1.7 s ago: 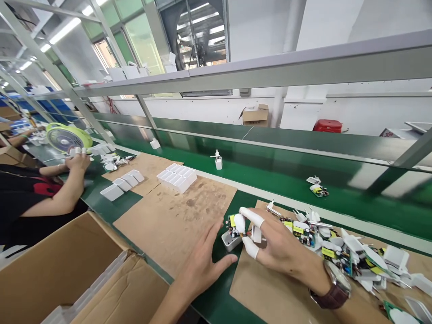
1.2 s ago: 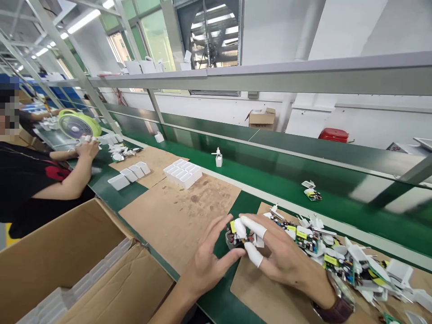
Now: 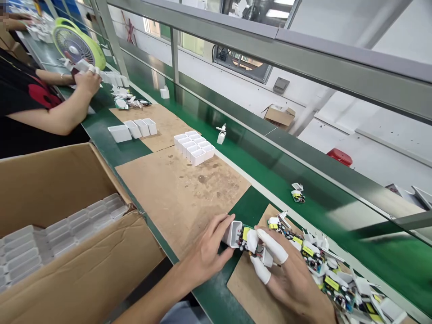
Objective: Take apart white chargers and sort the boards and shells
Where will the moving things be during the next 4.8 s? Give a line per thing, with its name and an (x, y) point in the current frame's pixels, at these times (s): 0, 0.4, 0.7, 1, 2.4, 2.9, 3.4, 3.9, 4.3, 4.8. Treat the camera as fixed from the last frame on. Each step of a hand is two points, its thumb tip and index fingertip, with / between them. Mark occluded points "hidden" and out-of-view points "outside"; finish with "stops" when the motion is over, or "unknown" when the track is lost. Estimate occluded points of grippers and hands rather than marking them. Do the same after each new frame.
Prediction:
circuit board with white plug: (248, 238) (246, 238) (244, 238) (244, 237) (240, 239) (237, 230) (240, 235) (240, 234) (243, 234) (240, 233)
left hand: (226, 244)/(235, 216) (224, 245)/(237, 218) (224, 245)/(239, 220) (224, 245)/(240, 221) (233, 253)/(244, 228) (234, 241)/(233, 213) (233, 243)/(233, 215) (231, 239)/(234, 226) stops
right hand: (263, 256)/(260, 233) (261, 256)/(258, 233) (260, 255)/(254, 231) (260, 255)/(254, 230) (263, 243)/(254, 223) (250, 250)/(240, 235) (247, 253)/(239, 240) (248, 251)/(240, 238) (249, 249)/(249, 229) (247, 252)/(243, 234)

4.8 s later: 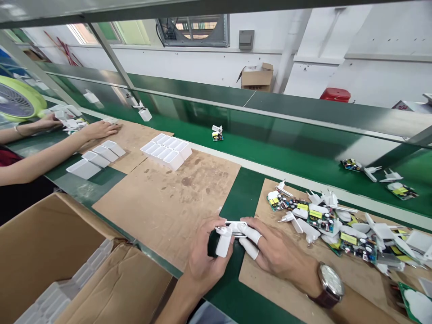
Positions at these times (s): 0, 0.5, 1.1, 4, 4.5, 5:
white charger shell: (234, 229) (233, 231) (252, 243) (220, 123) stops
circuit board with white plug: hidden hidden hidden (299, 151) (336, 152) (365, 155)
left hand: (227, 239)/(224, 225) (227, 238)/(221, 217) (253, 240)/(247, 219) (303, 157)/(305, 145) (337, 161)/(342, 147) (374, 171)/(371, 152)

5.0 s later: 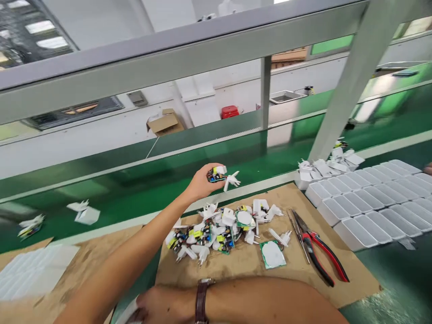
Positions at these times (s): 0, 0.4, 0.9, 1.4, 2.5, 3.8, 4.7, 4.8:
circuit board with white plug: (216, 175) (168, 245) (155, 236) (138, 244) (159, 300) outside stops
white charger shell: hidden hidden hidden hidden (20, 310) outside stops
left hand: (224, 183)/(221, 169) (181, 249)/(181, 226) (171, 230)/(175, 227) (160, 240)/(154, 226) (30, 303)/(27, 302) outside outside outside

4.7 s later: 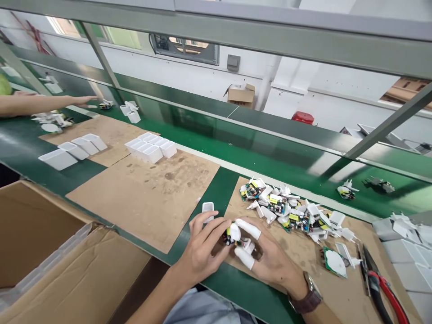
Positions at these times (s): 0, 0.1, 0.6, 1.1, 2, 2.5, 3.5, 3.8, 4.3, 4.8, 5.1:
circuit board with white plug: (232, 234) (231, 234) (231, 229) (216, 227) (218, 227) (220, 226) (204, 210) stops
white charger shell: (208, 210) (208, 210) (213, 228) (208, 227) (212, 227) (213, 227) (202, 213) stops
left hand: (225, 239)/(232, 224) (226, 241)/(230, 223) (212, 236)/(214, 210) (205, 237)/(209, 209) (207, 238)/(212, 210) (208, 238)/(213, 210) (193, 218)/(191, 197) (192, 217)/(189, 195) (199, 226)/(184, 194) (196, 218)/(185, 196) (197, 218)/(188, 198)
right hand: (242, 247)/(239, 220) (243, 246)/(237, 222) (243, 242)/(245, 222) (231, 241)/(230, 220) (232, 240)/(228, 218) (232, 239)/(228, 218) (222, 223)/(211, 211) (209, 223)/(196, 216) (212, 221)/(202, 217) (213, 223)/(202, 217) (212, 223)/(202, 213)

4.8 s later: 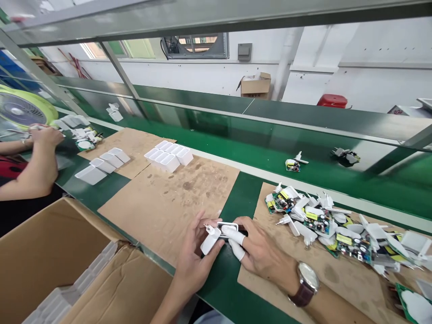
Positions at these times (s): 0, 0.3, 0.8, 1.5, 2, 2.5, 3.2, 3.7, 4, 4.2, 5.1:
white charger shell: (227, 231) (224, 270) hidden (213, 249) (226, 238) (267, 228) (175, 309) outside outside (155, 307) hidden
left hand: (219, 238)/(204, 210) (220, 238)/(208, 213) (221, 240)/(207, 215) (220, 239)/(209, 218) (220, 239)/(211, 218) (220, 239)/(207, 220) (222, 246)/(212, 220) (223, 255)/(210, 233) (227, 251)/(212, 230) (227, 247)/(217, 226) (239, 184)/(233, 174)
right hand: (238, 242)/(226, 235) (237, 241)/(225, 231) (236, 243)/(227, 234) (240, 244)/(228, 228) (239, 243)/(222, 229) (239, 240)/(231, 231) (237, 245)/(226, 232) (221, 243)/(218, 235) (227, 240)/(225, 233) (228, 241)/(229, 233) (222, 248)/(233, 248)

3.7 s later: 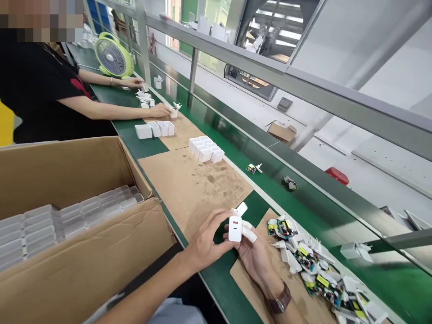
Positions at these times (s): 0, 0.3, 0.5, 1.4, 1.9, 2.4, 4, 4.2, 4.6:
white charger shell: (235, 229) (237, 225) (240, 221) (371, 199) (316, 177) (299, 162) stops
white charger shell: hidden hidden hidden hidden hidden (221, 154) (239, 219) (238, 219) (250, 221)
left hand: (234, 238)/(236, 215) (236, 238)/(235, 215) (234, 237)/(235, 216) (260, 195)/(256, 186) (274, 174)/(271, 169) (231, 175)/(232, 166) (238, 230)/(244, 209) (238, 229)/(244, 208) (250, 232)/(266, 222)
right hand: (241, 226)/(235, 222) (243, 228)/(238, 224) (241, 230)/(241, 227) (235, 233)/(235, 241) (221, 230)/(227, 234) (232, 235)/(232, 243) (288, 223)/(287, 218) (288, 224)/(286, 212) (287, 231)/(281, 212)

